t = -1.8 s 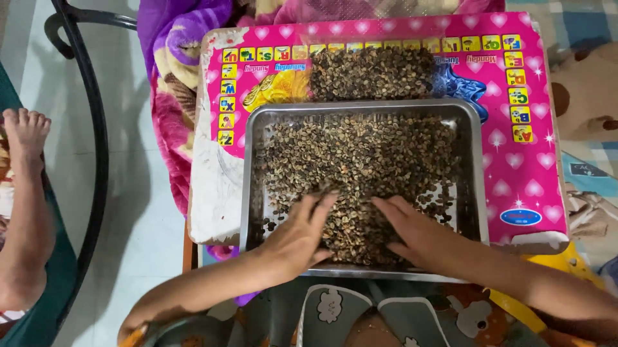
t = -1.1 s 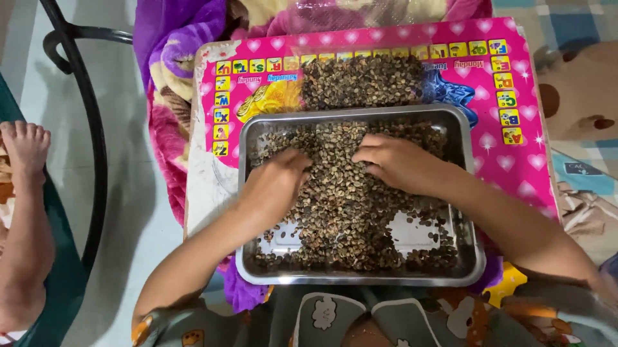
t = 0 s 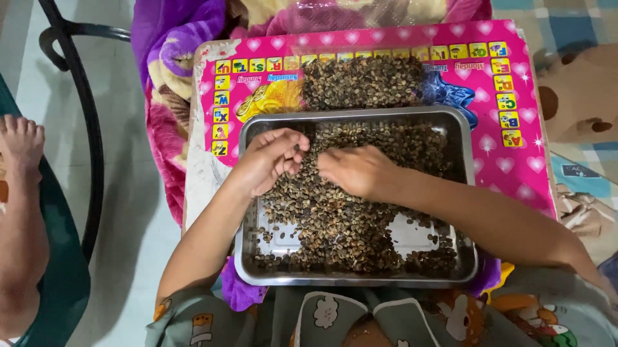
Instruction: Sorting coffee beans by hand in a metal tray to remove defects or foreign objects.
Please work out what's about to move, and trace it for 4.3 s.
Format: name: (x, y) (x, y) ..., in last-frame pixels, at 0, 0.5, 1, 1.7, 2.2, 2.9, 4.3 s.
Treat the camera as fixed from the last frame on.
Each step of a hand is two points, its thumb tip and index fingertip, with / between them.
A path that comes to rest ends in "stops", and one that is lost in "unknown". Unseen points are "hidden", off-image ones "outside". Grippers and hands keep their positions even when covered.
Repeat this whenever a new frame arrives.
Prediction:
left hand: (293, 138)/(305, 141) (314, 179)/(314, 176) (318, 175)/(317, 174) (340, 96)/(335, 70) (308, 178)/(309, 183) (309, 163)/(316, 161) (332, 197)/(329, 190)
right hand: (328, 168)/(319, 162) (353, 140)/(344, 156) (345, 159)/(349, 158) (375, 82)/(369, 63) (337, 164)/(334, 157) (345, 179)/(340, 181) (367, 193)/(361, 195)

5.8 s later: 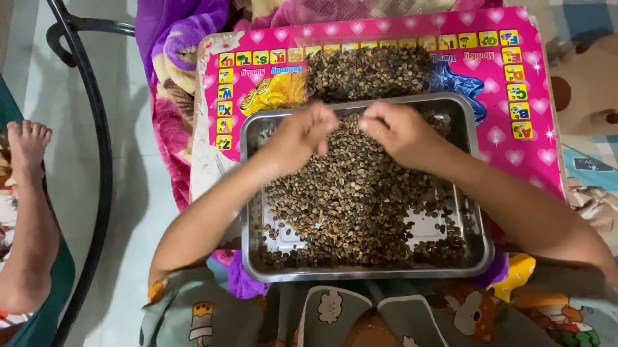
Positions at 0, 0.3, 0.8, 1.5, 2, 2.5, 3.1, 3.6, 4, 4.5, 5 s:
left hand: (327, 123)/(333, 129) (331, 82)/(329, 75) (361, 191)/(372, 184) (359, 171)/(363, 160) (350, 155)/(348, 151) (329, 124)/(339, 111) (334, 150)/(333, 142) (338, 146)/(338, 142) (336, 146)/(335, 145) (339, 160)/(344, 160) (316, 203)/(321, 175)
right hand: (366, 122)/(364, 128) (373, 108)/(371, 81) (381, 159)/(378, 159) (387, 196)/(367, 196) (371, 148)/(363, 147) (370, 118)/(359, 117) (375, 126)/(369, 121) (366, 145)/(366, 141) (378, 105)/(373, 86) (361, 188)/(357, 170) (367, 142)/(363, 147)

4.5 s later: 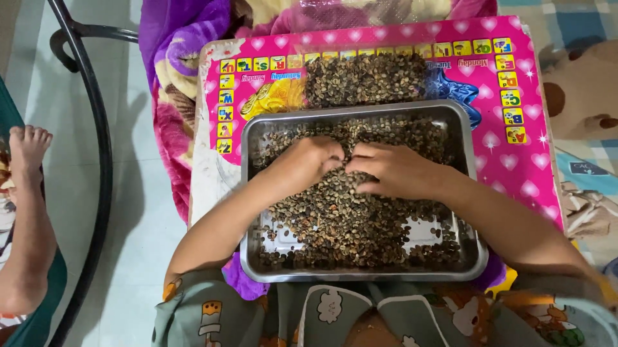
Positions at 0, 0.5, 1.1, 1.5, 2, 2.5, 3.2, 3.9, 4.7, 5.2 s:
left hand: (338, 161)/(342, 161) (315, 202)/(320, 176) (331, 171)/(340, 153) (322, 159)/(325, 155) (325, 165)/(329, 165) (321, 147)/(328, 143) (329, 113)/(343, 111) (301, 160)/(304, 139) (312, 169)/(327, 158) (320, 187)/(334, 153)
right hand: (359, 189)/(355, 171) (365, 144)/(361, 148) (376, 160)/(372, 164) (376, 149)/(366, 146) (365, 150)/(361, 152) (378, 112)/(372, 111) (356, 153)/(354, 154) (391, 91)/(384, 75) (375, 140)/(371, 130) (371, 140)/(363, 141)

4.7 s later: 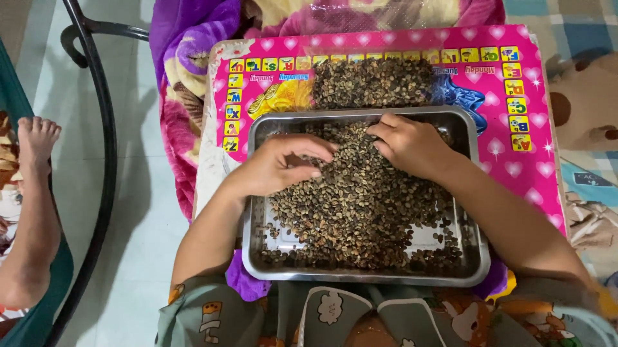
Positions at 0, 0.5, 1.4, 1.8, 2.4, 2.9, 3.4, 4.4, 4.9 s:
loose unroasted coffee beans: (357, 196) (356, 195) (354, 196) (354, 196) (354, 197) (356, 197) (354, 197) (352, 204) (361, 209)
left hand: (316, 170)/(331, 159) (322, 188)/(337, 155) (329, 180)/(336, 177) (329, 176)/(333, 176) (330, 163)/(330, 164) (330, 159)/(333, 160) (328, 154)/(332, 157) (334, 102)/(342, 103) (349, 189)/(347, 174)
right hand: (378, 143)/(374, 133) (374, 143)/(367, 144) (362, 168)/(358, 165) (367, 158)/(362, 159) (367, 159)/(366, 161) (378, 102)/(370, 96) (363, 142)/(355, 143) (359, 142)/(354, 147) (367, 160)/(367, 161)

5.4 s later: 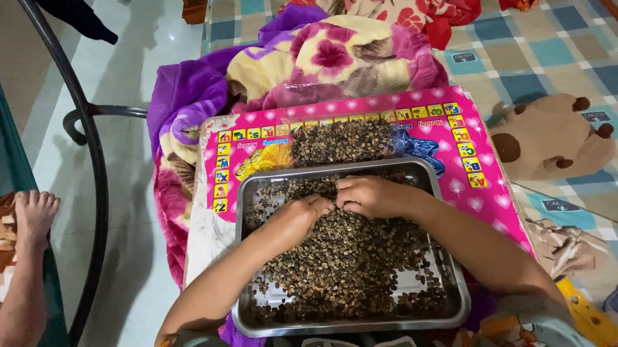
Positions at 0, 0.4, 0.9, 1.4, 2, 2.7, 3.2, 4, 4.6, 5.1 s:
left hand: (323, 213)/(329, 207) (323, 209)/(332, 198) (324, 212)/(333, 203) (319, 202)/(328, 194) (325, 204)/(326, 204) (319, 206)/(319, 216) (319, 187)/(325, 167) (324, 224)/(324, 222) (328, 209)/(329, 209) (326, 208)/(322, 204)
right hand: (346, 208)/(343, 208) (348, 186)/(339, 190) (349, 164)/(351, 139) (346, 210)/(342, 202) (347, 186)/(336, 190) (343, 173)/(339, 165) (341, 206)/(334, 204) (340, 190)/(335, 190) (350, 163)/(345, 156) (342, 208)/(342, 204)

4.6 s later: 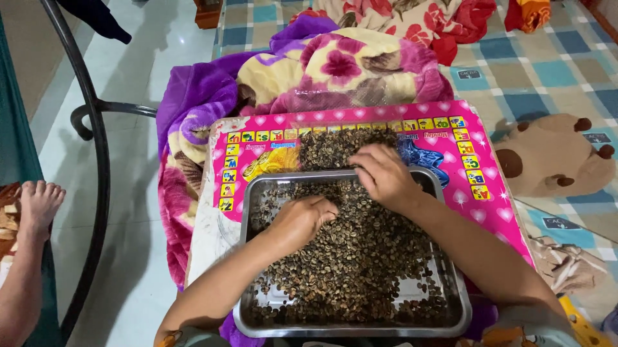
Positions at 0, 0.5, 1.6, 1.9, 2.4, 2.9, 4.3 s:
left hand: (333, 211)/(334, 212) (331, 210)/(327, 206) (321, 170)/(324, 154) (334, 238)/(338, 220) (330, 208)/(325, 208) (336, 212)/(335, 202) (329, 199)/(331, 189)
right hand: (357, 168)/(352, 160) (347, 212)/(346, 208) (347, 194)/(348, 200) (365, 159)/(361, 146) (349, 225)/(345, 222) (346, 212)/(344, 210) (353, 214)/(347, 210)

